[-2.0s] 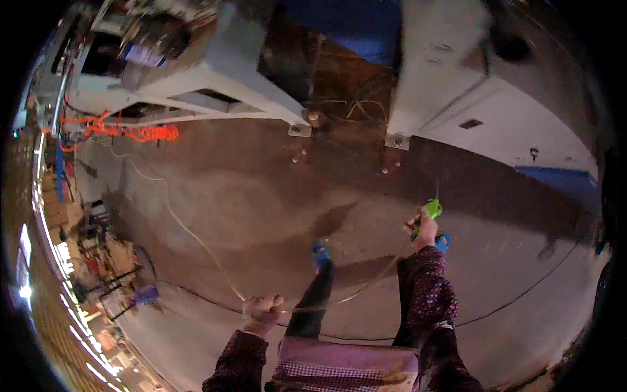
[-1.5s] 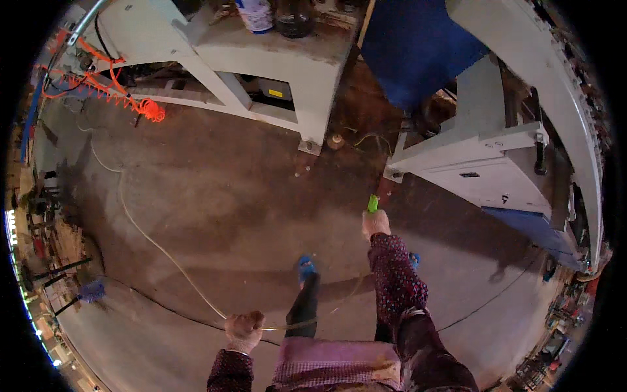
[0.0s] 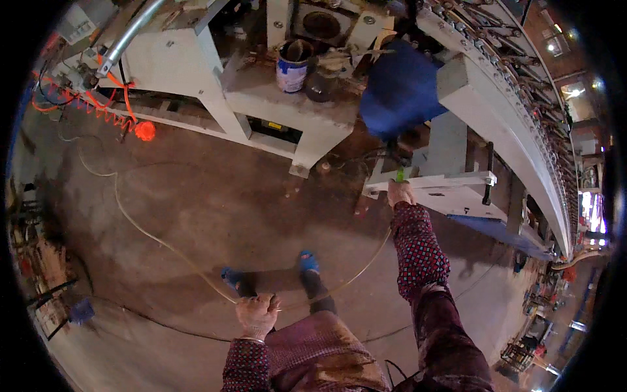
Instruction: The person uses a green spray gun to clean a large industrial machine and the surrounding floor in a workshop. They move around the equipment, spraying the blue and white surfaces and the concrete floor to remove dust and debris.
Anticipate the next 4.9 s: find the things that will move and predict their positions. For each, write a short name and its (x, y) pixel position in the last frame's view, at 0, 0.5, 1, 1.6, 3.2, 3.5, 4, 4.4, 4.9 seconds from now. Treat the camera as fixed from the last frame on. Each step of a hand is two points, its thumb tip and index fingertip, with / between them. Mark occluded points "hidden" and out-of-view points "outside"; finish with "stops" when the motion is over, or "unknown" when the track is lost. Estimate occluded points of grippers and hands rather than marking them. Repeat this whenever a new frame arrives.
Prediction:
green spray gun: (400, 174) (400, 175) (376, 180) (398, 186) (324, 175) (288, 141) (222, 144) (195, 139) (139, 154)
clear thin hose: (223, 295) (220, 290) (236, 288) (266, 292) (219, 297) (202, 291) (164, 296) (127, 266) (102, 247)
left hand: (273, 299)/(270, 297) (265, 295)/(261, 294) (286, 293)/(280, 293) (305, 292)/(298, 291) (255, 298)/(251, 298) (231, 294)/(228, 292) (182, 300)/(179, 295) (139, 282)/(138, 277) (110, 255)/(113, 253)
right hand: (391, 190)/(393, 188) (395, 195)/(397, 189) (373, 187)/(386, 191) (396, 199)/(405, 197) (320, 191)/(339, 186) (280, 156)/(301, 153) (220, 157)/(239, 150) (193, 150)/(207, 146) (137, 161)/(147, 152)

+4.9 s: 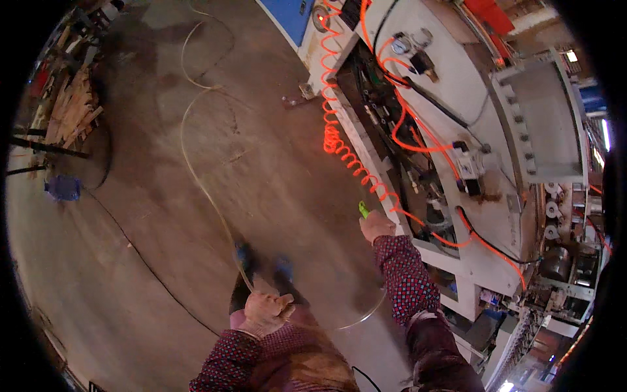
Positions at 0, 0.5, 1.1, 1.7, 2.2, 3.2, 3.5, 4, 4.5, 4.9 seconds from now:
green spray gun: (363, 210) (353, 160) (259, 84) (254, 38) (193, 18) outside outside outside outside outside
clear thin hose: (235, 255) (204, 206) (146, 109) (151, 68) (125, 28) outside outside outside outside outside
left hand: (292, 306)/(288, 300) (239, 246)/(241, 241) (164, 185)/(166, 182) (169, 83)/(170, 77) (107, 45)/(105, 42) outside unknown
right hand: (363, 219)/(374, 219) (349, 166)/(360, 169) (255, 90)/(267, 95) (249, 41)/(263, 44) (181, 27)/(192, 28) outside outside outside outside outside

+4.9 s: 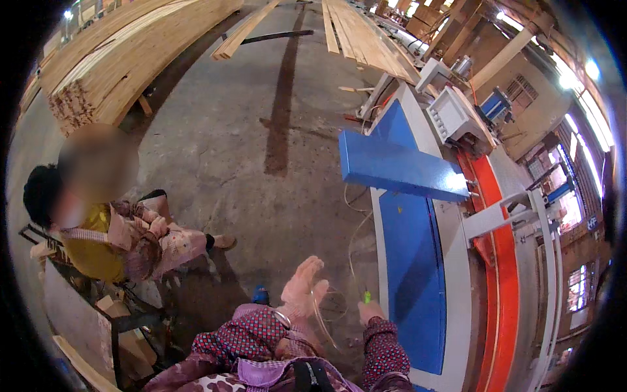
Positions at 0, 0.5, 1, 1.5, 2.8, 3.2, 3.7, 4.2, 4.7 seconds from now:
green spray gun: (367, 297) (372, 256) (342, 228) hidden (338, 92) (342, 104) (295, 131) (324, 163) (459, 232)
clear thin hose: (329, 306) (333, 254) (331, 261) (317, 218) (309, 160) (310, 168) (338, 171) (375, 142) (405, 210)
left hand: (324, 284)/(320, 265) (320, 241)/(315, 227) (320, 232)/(316, 219) (289, 223)/(286, 217) (287, 168)/(285, 170) (284, 172)/(281, 174) (273, 205)/(270, 212) (322, 212)/(325, 214) (430, 249)/(434, 249)
right hand: (361, 305)/(367, 310) (364, 263)/(370, 268) (341, 228)/(347, 228) (334, 214)/(339, 222) (335, 96)/(342, 98) (340, 109)/(346, 113) (286, 133)/(297, 142) (316, 165)/(335, 151) (443, 236)/(465, 246)

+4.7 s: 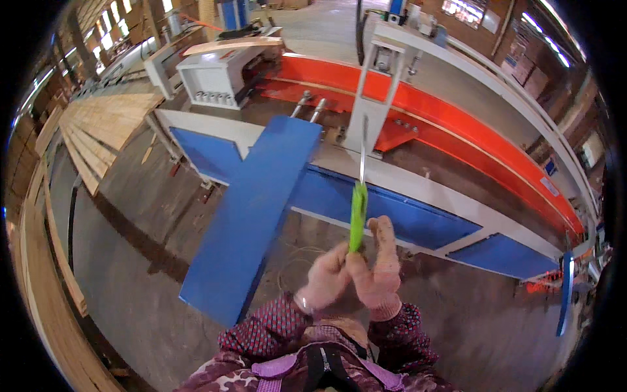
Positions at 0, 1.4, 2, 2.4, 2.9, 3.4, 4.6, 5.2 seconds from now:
clear thin hose: (294, 269) (414, 290) hidden hidden hidden hidden hidden hidden
left hand: (356, 262)/(359, 251) (445, 267)/(441, 262) (498, 332)/(493, 331) (514, 370)/(513, 369) (519, 354)/(517, 354) (545, 341)/(542, 340) unknown
right hand: (353, 255)/(383, 224) (441, 364)/(440, 365) (463, 384)/(454, 386) (481, 390)/outside (525, 365)/(519, 370) (513, 374)/(510, 376) (547, 358)/(544, 361) unknown

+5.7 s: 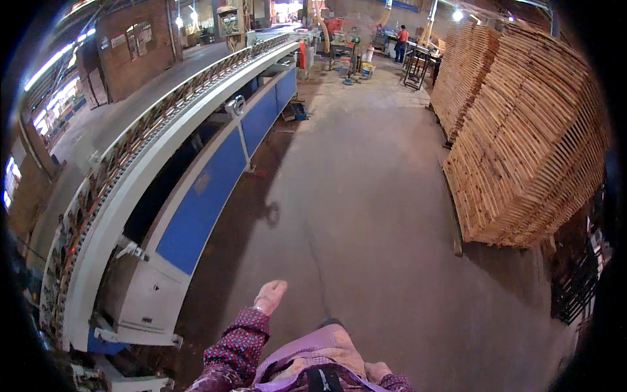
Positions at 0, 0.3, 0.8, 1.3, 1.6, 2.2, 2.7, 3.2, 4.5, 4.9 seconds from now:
green spray gun: hidden hidden hidden hidden hidden hidden (304, 43) (304, 43) (306, 43) (320, 36)
left hand: (284, 286)/(283, 292) (297, 257)/(295, 258) (288, 248)/(285, 251) (326, 123)/(325, 129) (317, 141)/(314, 146) (322, 96)/(320, 100) (319, 101)/(319, 103) (317, 91)/(316, 92) (307, 49)/(304, 50) (321, 45)/(321, 46)
right hand: (364, 371)/(366, 368) (372, 310)/(376, 315) (358, 181)/(361, 186) (375, 193)/(377, 197) (367, 138)/(369, 143) (360, 109)/(361, 113) (357, 92)/(359, 96) (347, 81)/(349, 85) (339, 68)/(339, 69) (324, 46)/(324, 47)

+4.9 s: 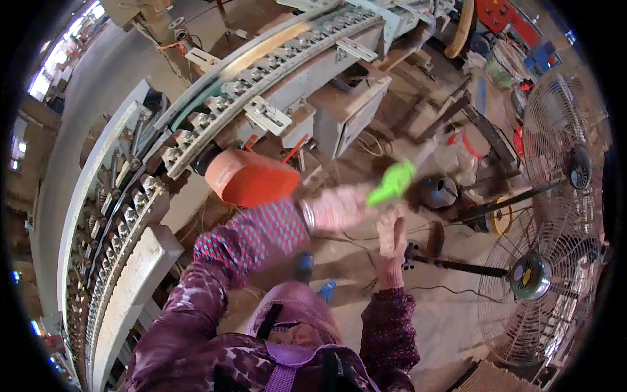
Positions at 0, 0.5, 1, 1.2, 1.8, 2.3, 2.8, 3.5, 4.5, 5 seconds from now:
green spray gun: (394, 182) (330, 216) (347, 246) (354, 290) (315, 344) (290, 375) outside outside outside outside
yellowish thin hose: (309, 235) (358, 212) (329, 196) (327, 208) (320, 244) (292, 259) (292, 268) (302, 292) (291, 322) (290, 325)
left hand: (370, 212)/(377, 200) (333, 272)/(334, 264) (349, 290)/(348, 290) (363, 309)/(365, 308) (349, 354)/(349, 350) (325, 377)/(325, 370) outside outside outside outside
right hand: (381, 228)/(390, 213) (327, 217)/(323, 228) (332, 241)/(329, 240) (341, 269)/(338, 274) (314, 319)/(318, 323) (302, 330)/(306, 336) (335, 369)/(337, 375) outside outside outside

